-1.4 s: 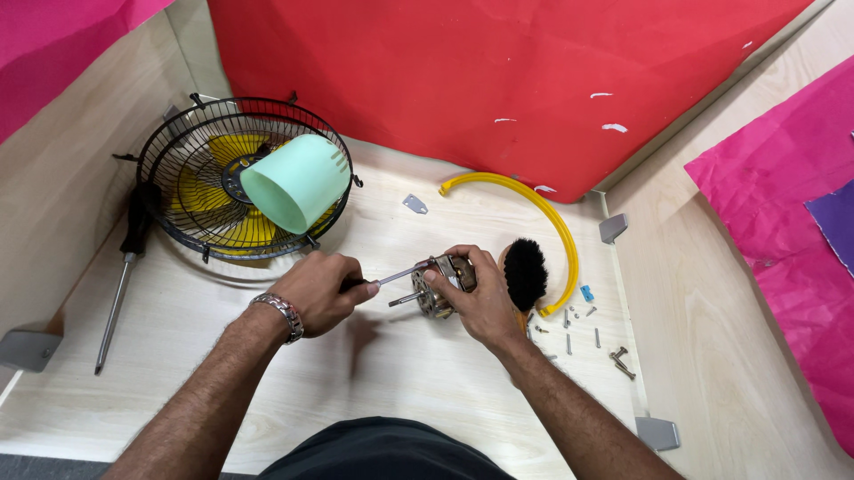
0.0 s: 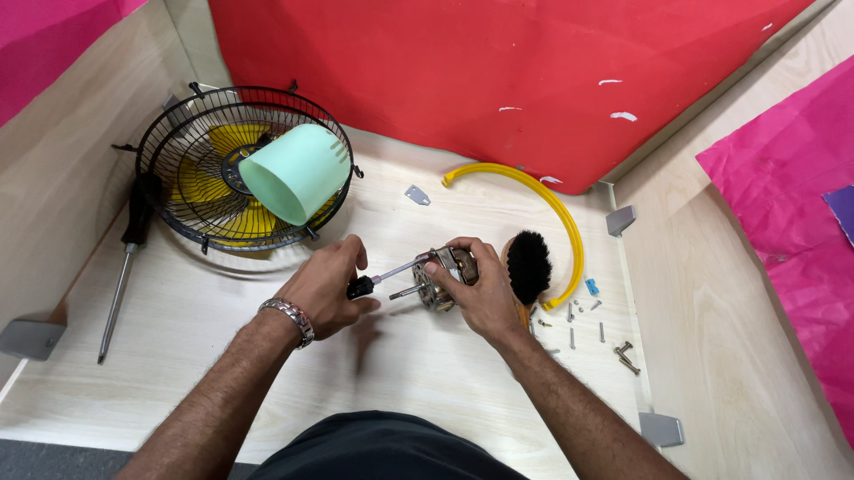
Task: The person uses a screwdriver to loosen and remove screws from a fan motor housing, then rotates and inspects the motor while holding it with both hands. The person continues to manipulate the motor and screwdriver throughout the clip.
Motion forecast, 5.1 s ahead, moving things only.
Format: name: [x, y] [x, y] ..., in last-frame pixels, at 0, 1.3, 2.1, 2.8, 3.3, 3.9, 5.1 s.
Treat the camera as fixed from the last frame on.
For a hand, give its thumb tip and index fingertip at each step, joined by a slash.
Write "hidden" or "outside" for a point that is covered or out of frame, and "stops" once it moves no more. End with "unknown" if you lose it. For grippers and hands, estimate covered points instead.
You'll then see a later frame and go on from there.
left hand: [386, 301]/[364, 264] [364, 285]/[341, 295] [378, 303]/[352, 281] [367, 286]/[343, 298] [368, 281]/[344, 300] [375, 278]/[358, 302] [372, 293]/[354, 281]

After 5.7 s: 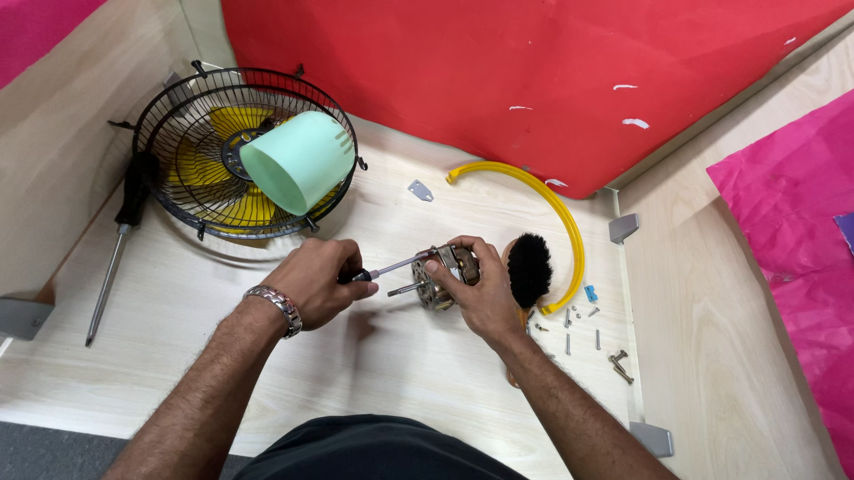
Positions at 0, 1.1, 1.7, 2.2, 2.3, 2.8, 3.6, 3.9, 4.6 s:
small black-handled screwdriver: [372, 275] [374, 274] [371, 267] [387, 244] [396, 239] [428, 269] [429, 278] stops
left hand: [374, 288]/[351, 284] [376, 284]/[351, 294] [372, 291]/[349, 290] [403, 264]/[381, 254] [416, 260]/[394, 252] [452, 314]/[437, 249] [450, 304]/[438, 249] stops
right hand: [430, 266]/[448, 251] [430, 266]/[447, 250] [429, 270]/[447, 252] [424, 268]/[446, 250] [423, 269]/[447, 250] [436, 262]/[462, 252] [453, 259]/[460, 251] stops

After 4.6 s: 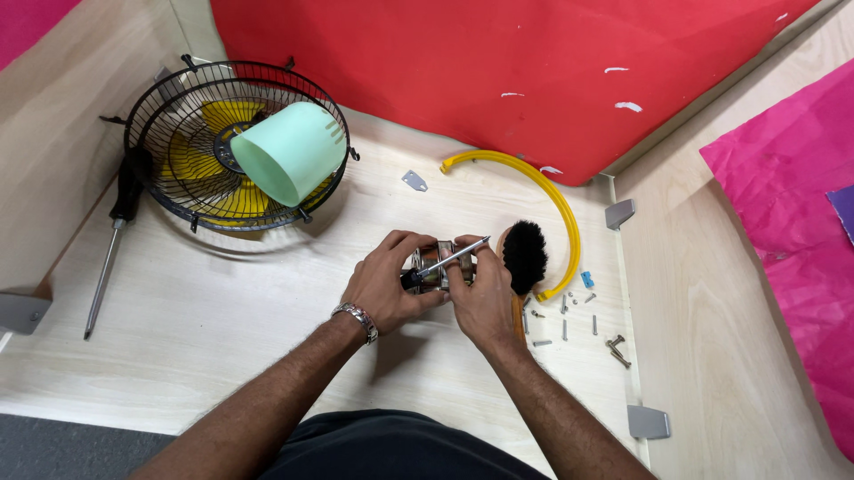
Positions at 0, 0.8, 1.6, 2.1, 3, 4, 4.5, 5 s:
small black-handled screwdriver: [423, 273] [419, 234] [398, 226] [427, 233] [415, 252] [387, 249] [369, 244] [367, 244]
metal fan motor: [444, 268] [442, 274] [442, 273] [447, 281] [445, 271] [425, 260] [408, 250] [407, 248]
long motor housing screw: hidden [441, 241] [447, 244] [452, 246] [548, 317] hidden hidden hidden
left hand: [443, 301]/[432, 246] [433, 249]/[422, 242] [411, 237]/[401, 241] [444, 244]/[432, 252] [441, 302]/[409, 252] [421, 282]/[389, 270] [402, 272]/[370, 264] [403, 275]/[372, 264]
right hand: [446, 252]/[455, 247] [446, 253]/[452, 251] [448, 252]/[453, 247] [455, 247]/[457, 243] [556, 325]/[558, 324] [496, 272]/[504, 270] [469, 205]/[485, 182] [465, 192]/[485, 163]

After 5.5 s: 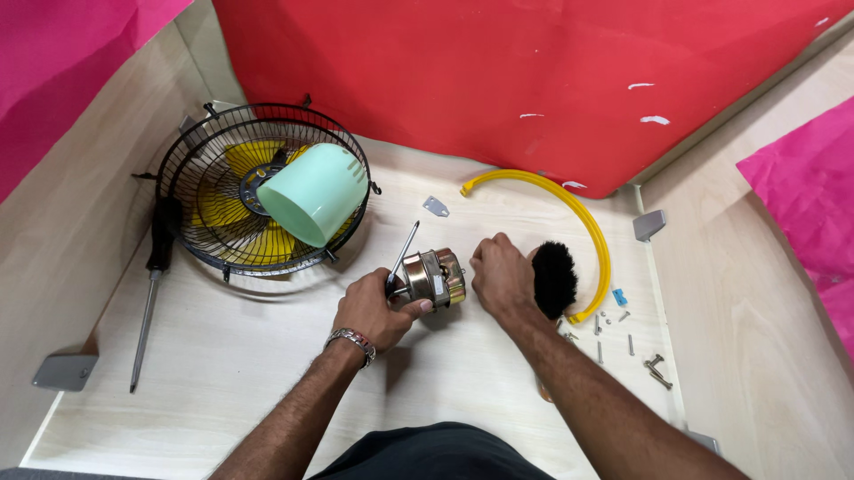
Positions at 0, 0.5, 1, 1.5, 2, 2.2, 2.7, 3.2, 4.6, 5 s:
small black-handled screwdriver: [392, 276] [394, 277] [391, 278] [394, 265] [394, 256] [386, 263] [414, 240] [495, 283] [508, 258] [508, 258]
metal fan motor: [432, 280] [436, 274] [441, 270] [437, 274] [424, 285] [423, 283] [435, 284] [422, 277] [434, 297] [428, 300]
left hand: [430, 309]/[396, 297] [431, 309]/[395, 297] [399, 297]/[389, 292] [395, 281]/[392, 279] [418, 266]/[401, 264] [405, 247]/[402, 268] [407, 232]/[426, 231] [429, 289]/[397, 240] [435, 277]/[416, 264] [411, 272]/[403, 278]
right hand: [472, 262]/[480, 262] [546, 312]/[552, 312] [570, 347]/[573, 345] [544, 331]/[552, 328] [469, 334]/[472, 326] [443, 324]/[445, 323] [402, 330]/[403, 331] [484, 331]/[493, 340] [436, 348]/[459, 283] [432, 341]/[451, 280]

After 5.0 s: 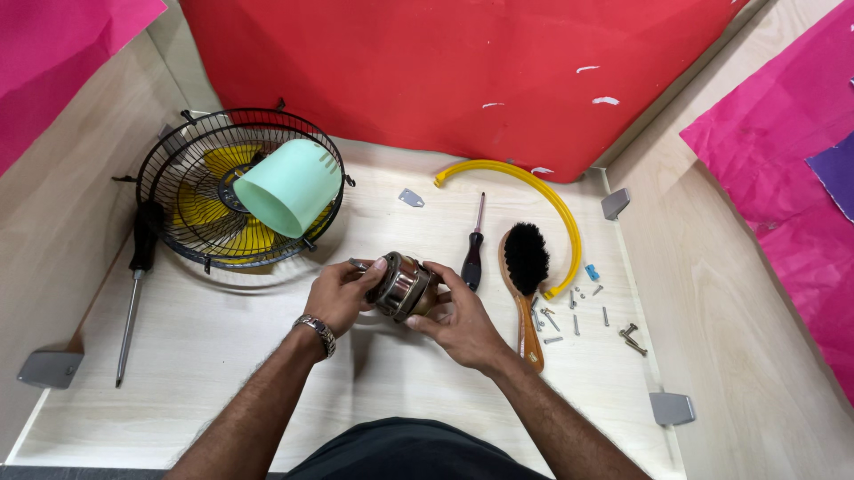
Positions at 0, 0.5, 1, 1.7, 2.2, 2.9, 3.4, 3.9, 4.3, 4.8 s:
metal fan motor: [403, 287] [403, 288] [416, 279] [424, 275] [429, 265] [414, 272] [410, 273] [407, 268] [406, 268] [421, 289]
left hand: [384, 261]/[379, 269] [380, 264]/[372, 302] [405, 266]/[400, 260] [431, 281]/[427, 269] [432, 265]/[432, 256] [426, 253]/[411, 244] [425, 254]/[413, 245] [418, 253]/[403, 247] [412, 247]/[396, 244] [391, 247]/[387, 263]
right hand: [408, 325]/[425, 267] [405, 319]/[424, 270] [420, 313]/[443, 265] [411, 307]/[426, 248] [411, 295]/[431, 245] [411, 310]/[422, 306] [430, 265]/[432, 239] [397, 342]/[400, 332] [409, 319]/[422, 298] [400, 329]/[431, 269]

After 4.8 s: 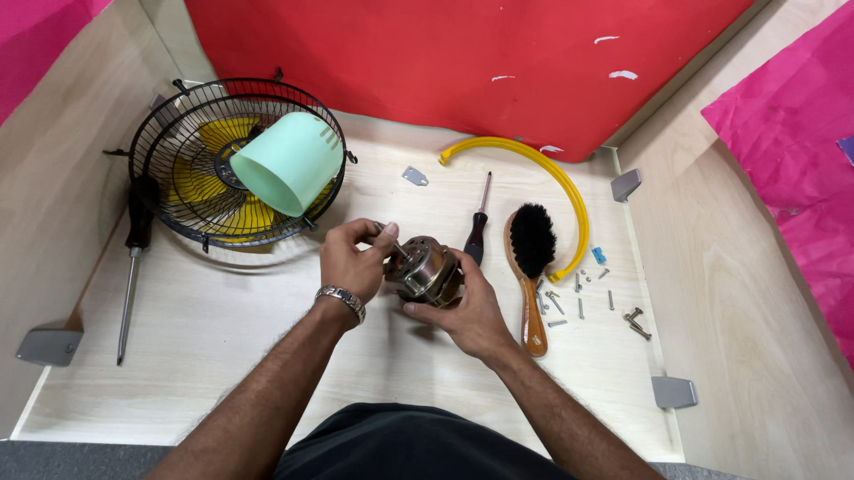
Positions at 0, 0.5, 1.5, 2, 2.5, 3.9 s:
metal fan motor: [426, 271] [411, 276] [411, 275] [405, 263] [417, 260] [397, 278]
left hand: [396, 228]/[392, 244] [374, 261]/[354, 229] [396, 318]/[414, 246] [413, 305]/[396, 238] [435, 289]/[396, 252] [409, 323]/[386, 241]
right hand: [403, 311]/[436, 250] [407, 315]/[427, 250] [413, 311]/[422, 257] [423, 279]/[429, 258] [435, 274]/[433, 243] [458, 257]/[460, 247]

